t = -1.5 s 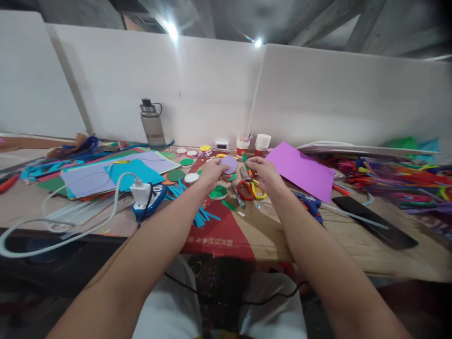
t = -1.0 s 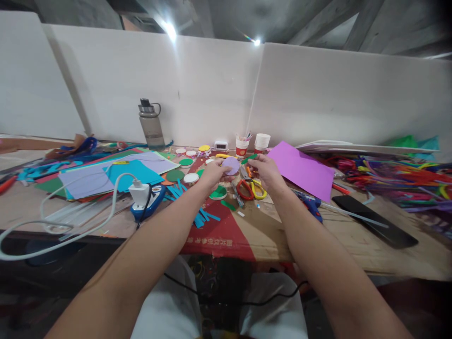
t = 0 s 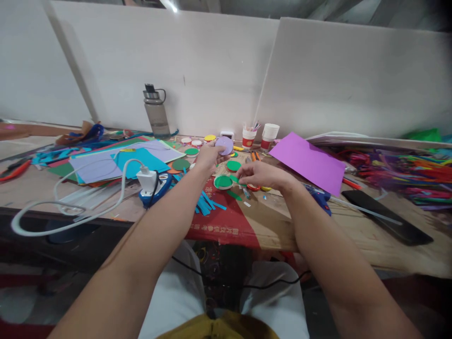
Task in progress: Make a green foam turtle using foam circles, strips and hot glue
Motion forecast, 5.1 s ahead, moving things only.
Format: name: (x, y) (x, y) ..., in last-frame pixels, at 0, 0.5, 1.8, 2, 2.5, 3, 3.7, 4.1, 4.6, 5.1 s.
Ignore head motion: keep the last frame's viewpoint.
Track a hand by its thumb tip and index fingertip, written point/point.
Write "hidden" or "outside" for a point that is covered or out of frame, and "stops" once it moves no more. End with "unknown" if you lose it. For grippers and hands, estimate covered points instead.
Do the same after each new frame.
light purple foam circle: (224, 146) (226, 146) (248, 160) (247, 161) (248, 162) (248, 163) (246, 163) (246, 163) (244, 156) (244, 153)
narrow green foam strip: (239, 184) (230, 203) stops
wider green foam strip: (234, 196) hidden (254, 150) (253, 151) (253, 152) (253, 152) (252, 150) (253, 148) (250, 141) (254, 138)
left hand: (227, 148)/(227, 141) (231, 148)/(230, 140) (251, 164)/(253, 157) (249, 164)/(253, 159) (253, 161)/(253, 160) (254, 160)/(253, 161) (253, 158)/(251, 162) (252, 155)/(247, 160) (251, 151)/(247, 155) (247, 147)/(248, 152)
right hand: (240, 184)/(237, 183) (232, 198)/(238, 196) (254, 148)/(257, 151) (255, 149)/(256, 152) (254, 150)/(256, 153) (254, 150)/(255, 153) (250, 153)/(253, 158) (247, 151)/(250, 156) (243, 152)/(242, 151) (245, 149)/(252, 152)

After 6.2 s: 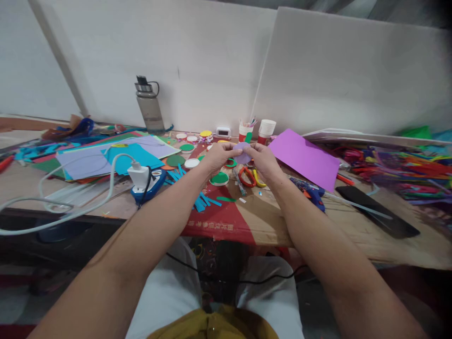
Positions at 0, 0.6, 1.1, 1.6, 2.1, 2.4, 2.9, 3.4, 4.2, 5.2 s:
light purple foam circle: (243, 153) (245, 152) (251, 147) (253, 146) (252, 144) (252, 144) (251, 144) (250, 144) (243, 148) (245, 149)
wider green foam strip: (249, 137) (251, 137) (260, 133) (263, 130) (262, 129) (263, 129) (262, 129) (261, 129) (251, 134) (249, 134)
green foam circle with white rim: (219, 178) (218, 178) (230, 154) (231, 141) (232, 140) (227, 135) (229, 139) (231, 143) (238, 142) (240, 143)
left hand: (248, 150)/(243, 153) (213, 177)/(213, 173) (224, 148)/(223, 146) (229, 140)/(223, 137) (229, 139)/(224, 135) (220, 133)/(216, 135) (225, 135)/(219, 136) (225, 140)/(223, 140) (240, 144)/(234, 141) (241, 144)/(237, 142)
right hand: (243, 148)/(245, 150) (247, 147)/(249, 149) (254, 142)/(253, 145) (255, 141)/(255, 144) (255, 139)/(254, 142) (256, 137)/(255, 142) (254, 139)/(253, 142) (254, 139)/(252, 142) (247, 145)/(247, 146) (249, 145)/(246, 144)

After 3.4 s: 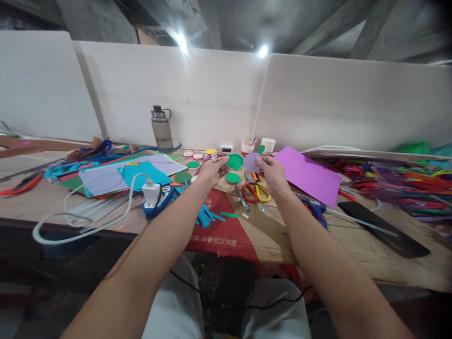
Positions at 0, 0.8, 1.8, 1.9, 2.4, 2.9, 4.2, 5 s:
light purple foam circle: (252, 162) (246, 166) (248, 167) (247, 167) (245, 167) (246, 168) (242, 167) (243, 170)
wider green foam strip: (261, 149) (252, 154) (251, 153) (250, 153) (249, 154) (248, 154) (239, 153) (241, 156)
green foam circle with white rim: (235, 162) (241, 161) (243, 162) (243, 162) (244, 167) (246, 170) (242, 168) (243, 172)
left hand: (229, 158)/(228, 159) (242, 162)/(238, 159) (244, 163)/(240, 160) (245, 164)/(242, 160) (244, 164)/(243, 162) (247, 166)/(247, 164) (243, 167)/(241, 162) (245, 169)/(244, 168)
right hand: (255, 158)/(254, 160) (249, 163)/(249, 164) (251, 163)/(249, 162) (251, 163)/(248, 162) (250, 165)/(252, 165) (252, 165)/(252, 162) (250, 164)/(248, 156) (246, 165)/(247, 165)

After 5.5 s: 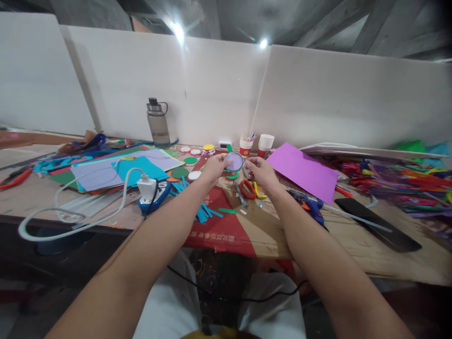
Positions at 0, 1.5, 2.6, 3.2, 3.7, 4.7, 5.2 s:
light purple foam circle: (234, 162) (245, 170) (249, 169) (250, 189) stops
wider green foam strip: (230, 149) (249, 156) (256, 155) (249, 181) hidden hidden hidden
green foam circle with white rim: (234, 162) (242, 171) (232, 169) (233, 165) (232, 161) (228, 162) (231, 167)
blue hot glue gun: (313, 204) (313, 204) (313, 204) (313, 204) (312, 205) (261, 147) (257, 163)
left hand: (234, 161)/(234, 160) (243, 160)/(244, 166) (229, 160)/(230, 162) (226, 157)/(228, 159) (226, 155)/(227, 158) (222, 154)/(223, 158) (226, 159)/(230, 163)
right hand: (244, 162)/(246, 163) (247, 165)/(248, 160) (249, 163)/(255, 161) (250, 173)/(251, 170) (307, 202)/(323, 202) (258, 162)/(260, 157) (254, 174)/(253, 166)

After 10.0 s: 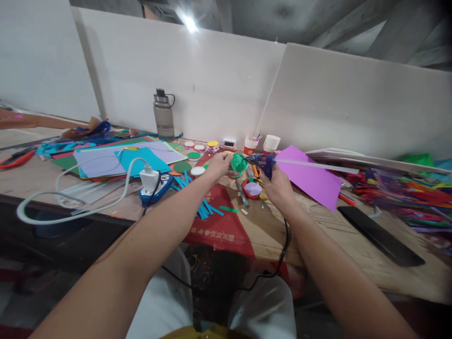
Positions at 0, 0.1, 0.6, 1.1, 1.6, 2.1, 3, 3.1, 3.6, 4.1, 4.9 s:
light purple foam circle: (253, 189) (253, 189) (253, 189) (253, 189) (253, 189) (253, 189) (244, 162) (245, 162) (246, 163) (246, 165) (249, 169)
green foam circle with white rim: (239, 163) (236, 161) (239, 162) (232, 156) (235, 158) (236, 157) (241, 162) (241, 163) (245, 164) (246, 165) (248, 168)
blue hot glue gun: (265, 163) (263, 165) (260, 166) (294, 183) (323, 198) (326, 211) stops
left hand: (233, 154)/(236, 160) (233, 152)/(235, 158) (236, 154)/(237, 158) (229, 146)/(228, 153) (229, 150)/(231, 155) (230, 150)/(232, 154) (238, 153)/(236, 158) (238, 155)/(239, 159) (241, 156)/(242, 160) (248, 163)/(245, 161) (251, 169)/(247, 165)

